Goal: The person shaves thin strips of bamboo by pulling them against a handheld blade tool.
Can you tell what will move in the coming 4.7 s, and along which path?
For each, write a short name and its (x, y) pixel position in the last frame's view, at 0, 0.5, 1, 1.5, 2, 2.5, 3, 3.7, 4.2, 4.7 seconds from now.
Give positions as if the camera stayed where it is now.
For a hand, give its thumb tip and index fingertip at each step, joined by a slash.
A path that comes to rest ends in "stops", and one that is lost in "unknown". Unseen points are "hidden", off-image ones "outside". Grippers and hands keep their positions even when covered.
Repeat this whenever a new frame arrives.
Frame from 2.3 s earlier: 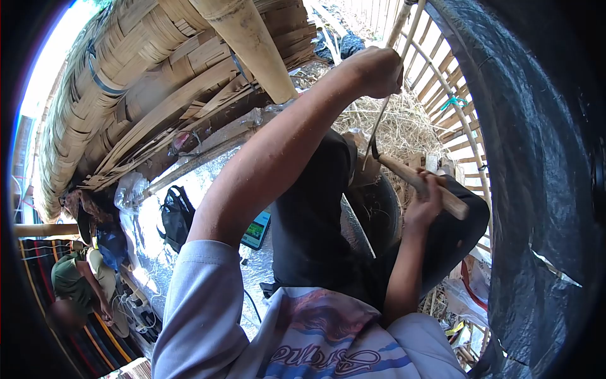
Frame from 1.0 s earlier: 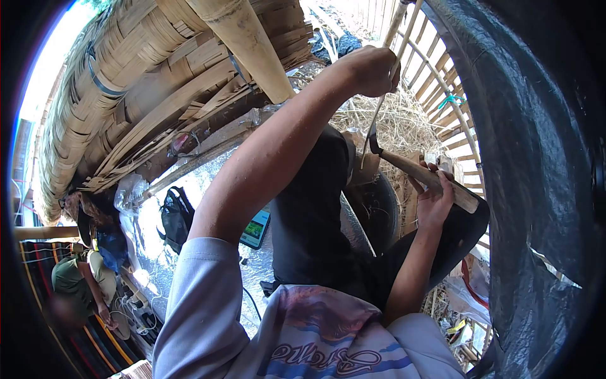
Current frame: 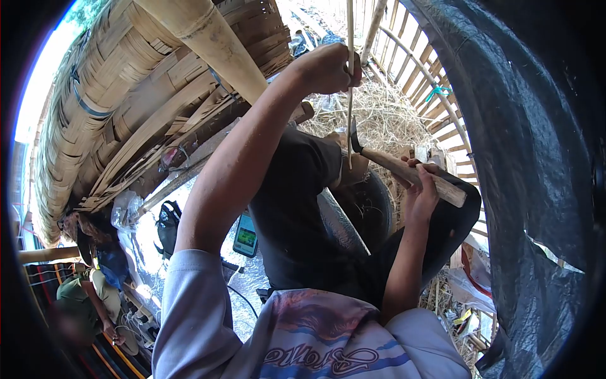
wooden-handled knife: (401, 170) (398, 173) (407, 166) (398, 173) (404, 167) (391, 171) (386, 173) (391, 176) (387, 175) (401, 173)
left hand: (355, 81)/(353, 80) (350, 79)/(350, 79) (360, 85)/(359, 82) (360, 81)/(358, 79) (361, 88)/(362, 86) (357, 91)/(365, 82) (352, 90)/(364, 82) (351, 89)/(365, 83) (344, 87)/(363, 80) (351, 87)/(360, 85)
right hand: (422, 169)/(422, 164) (409, 169)/(412, 168) (421, 168)/(422, 168) (408, 169)/(409, 169) (417, 170)/(418, 168) (404, 173)/(407, 170) (394, 173)/(398, 170) (398, 173)/(400, 170) (398, 173)/(398, 172) (409, 177)/(411, 175)

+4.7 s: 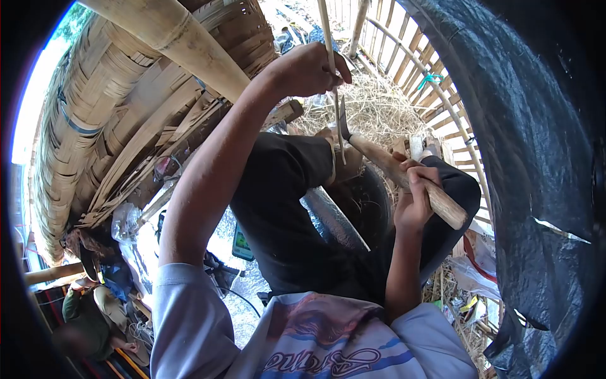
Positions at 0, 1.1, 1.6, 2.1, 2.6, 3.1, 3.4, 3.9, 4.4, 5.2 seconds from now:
thin bamboo strip: (332, 68) (333, 63) (337, 63) (342, 65) (347, 67) (345, 66) (345, 67) (339, 64) stops
wooden-handled knife: (394, 169) (397, 164) (383, 171) (377, 170) (386, 166) (378, 166) (380, 167) (375, 168) (375, 173) (376, 174)
left hand: (336, 83)/(345, 81) (339, 81)/(345, 78) (342, 81)/(350, 80) (344, 78)/(355, 78) (346, 81)/(355, 82) (347, 78)/(358, 79) (343, 81)/(357, 80) (342, 78)/(354, 77) stops
right hand: (403, 172)/(405, 170) (408, 165)/(408, 163) (382, 166)/(386, 165) (382, 164)/(385, 163) (395, 161)/(398, 159) (381, 162)/(383, 162) (385, 161)/(386, 161) (375, 163)/(378, 164) (378, 167)/(381, 167) (379, 168)/(382, 168)

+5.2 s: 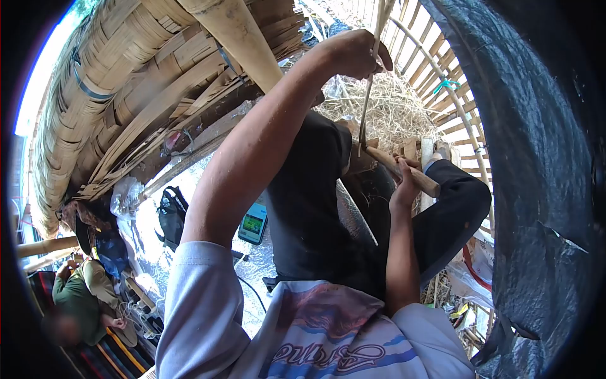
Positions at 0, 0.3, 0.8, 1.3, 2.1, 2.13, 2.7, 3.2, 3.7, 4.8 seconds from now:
thin bamboo strip: (375, 55) (378, 57) (378, 56) (372, 55) (377, 54) (377, 54) (368, 50) (357, 49) (374, 53) (378, 55)
wooden-handled knife: (396, 167) (387, 172) (389, 169) (403, 159) (399, 169) (397, 172) (401, 163) (407, 158) (432, 157) (438, 163)
left hand: (376, 67)/(388, 67) (377, 68)/(389, 70) (379, 68)/(391, 68) (379, 68)/(386, 65) (379, 67)/(391, 67) (379, 67)/(390, 67) (371, 63)/(382, 57) (364, 60)/(369, 57) (383, 63)/(376, 61) (390, 64)/(371, 63)
right hand: (400, 162)/(402, 162) (388, 165)/(392, 165) (392, 162)/(396, 162) (409, 156)/(412, 155) (405, 168)/(410, 166) (400, 170)/(405, 167) (413, 163)/(416, 159) (412, 153)/(414, 150) (445, 165)/(445, 159) (458, 178)/(460, 169)

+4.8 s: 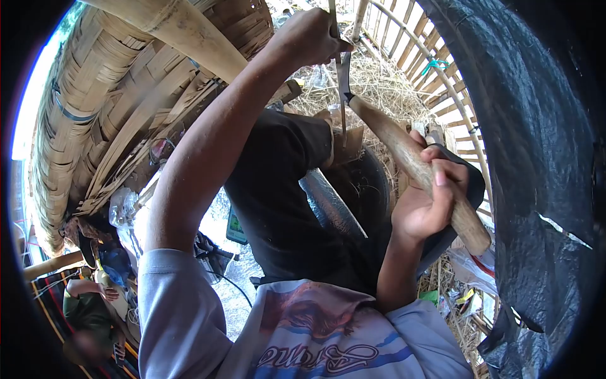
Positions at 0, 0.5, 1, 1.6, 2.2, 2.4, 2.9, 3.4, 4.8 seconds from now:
thin bamboo strip: (336, 40) (340, 38) (351, 43) (337, 43) (342, 44) (339, 38) (347, 37) stops
wooden-handled knife: (405, 153) (402, 152) (401, 160) (396, 155) (404, 150) (391, 153) (384, 163) (383, 175) (385, 183)
left hand: (350, 47)/(330, 49) (356, 48)/(334, 47) (359, 41)/(339, 41) (334, 38)/(326, 39) (356, 42)/(334, 45) (356, 38)/(333, 42) (361, 42)/(338, 41) (354, 40)/(333, 39) (354, 48)/(332, 43)
right hand: (432, 170)/(433, 159) (428, 164)/(429, 157) (414, 158)/(415, 156) (407, 150)/(406, 148) (414, 146)/(416, 144) (396, 143)/(397, 143) (387, 153)/(390, 154) (388, 166)/(390, 168) (402, 180)/(404, 178)

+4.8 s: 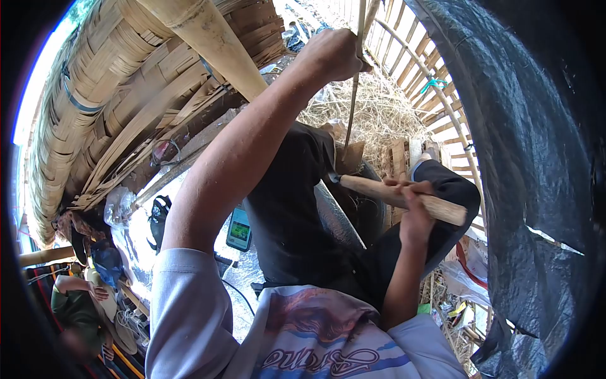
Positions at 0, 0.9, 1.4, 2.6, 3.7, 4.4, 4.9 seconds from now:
thin bamboo strip: (359, 55) (370, 59) (369, 60) (357, 62) (347, 60) (358, 54) (353, 57)
wooden-handled knife: (390, 194) (390, 192) (396, 169) (366, 178) (375, 188) (378, 178) (376, 191)
left hand: (368, 68)/(347, 61) (378, 73)/(359, 66) (380, 72)/(358, 65) (363, 70)/(347, 57) (356, 61)/(342, 67) (372, 54)/(352, 60) (363, 68)/(346, 69)
right hand: (406, 192)/(407, 191) (412, 187)/(413, 188) (398, 160)/(400, 161) (370, 169)/(374, 169) (380, 182)/(385, 182) (379, 172)/(382, 173) (376, 182)/(381, 182)

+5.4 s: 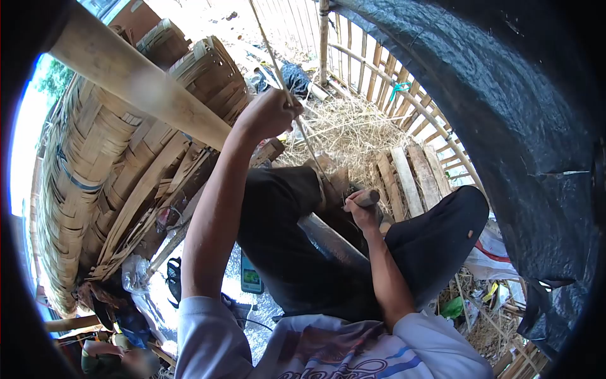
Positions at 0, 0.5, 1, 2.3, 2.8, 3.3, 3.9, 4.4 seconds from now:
wooden-handled knife: (359, 201) (358, 188) (359, 189) (378, 172) (370, 174) (359, 183) (367, 174) (368, 177)
left hand: (299, 109)/(296, 112) (299, 110)/(298, 109) (305, 115)/(307, 111) (306, 117)/(308, 111) (311, 110)/(308, 108) stops
right hand: (348, 199)/(350, 199) (349, 186)/(350, 188) (349, 188)/(351, 190) (375, 167)/(382, 165) (364, 172)/(371, 170) (356, 176)/(362, 175) (364, 171)/(370, 169) (364, 174)/(369, 173)

